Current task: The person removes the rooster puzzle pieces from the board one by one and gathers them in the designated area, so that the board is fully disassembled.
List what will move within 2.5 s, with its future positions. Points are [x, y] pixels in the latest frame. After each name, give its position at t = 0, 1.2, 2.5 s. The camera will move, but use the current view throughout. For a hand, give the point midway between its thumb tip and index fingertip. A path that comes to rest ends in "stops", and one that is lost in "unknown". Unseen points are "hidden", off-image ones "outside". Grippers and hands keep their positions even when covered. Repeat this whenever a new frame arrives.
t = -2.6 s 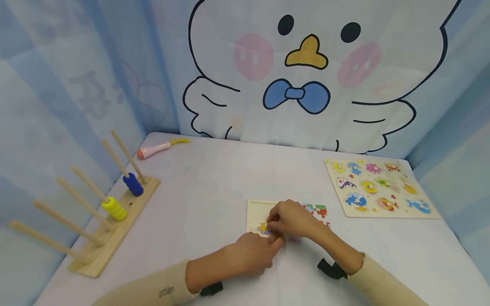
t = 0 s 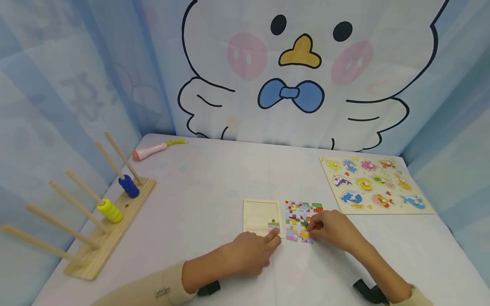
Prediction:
green and lavender corner puzzle piece: [273, 225] [273, 227] [323, 236]
left hand: [274, 252] [253, 219] [253, 221]
right hand: [310, 233] [278, 226] [326, 229]

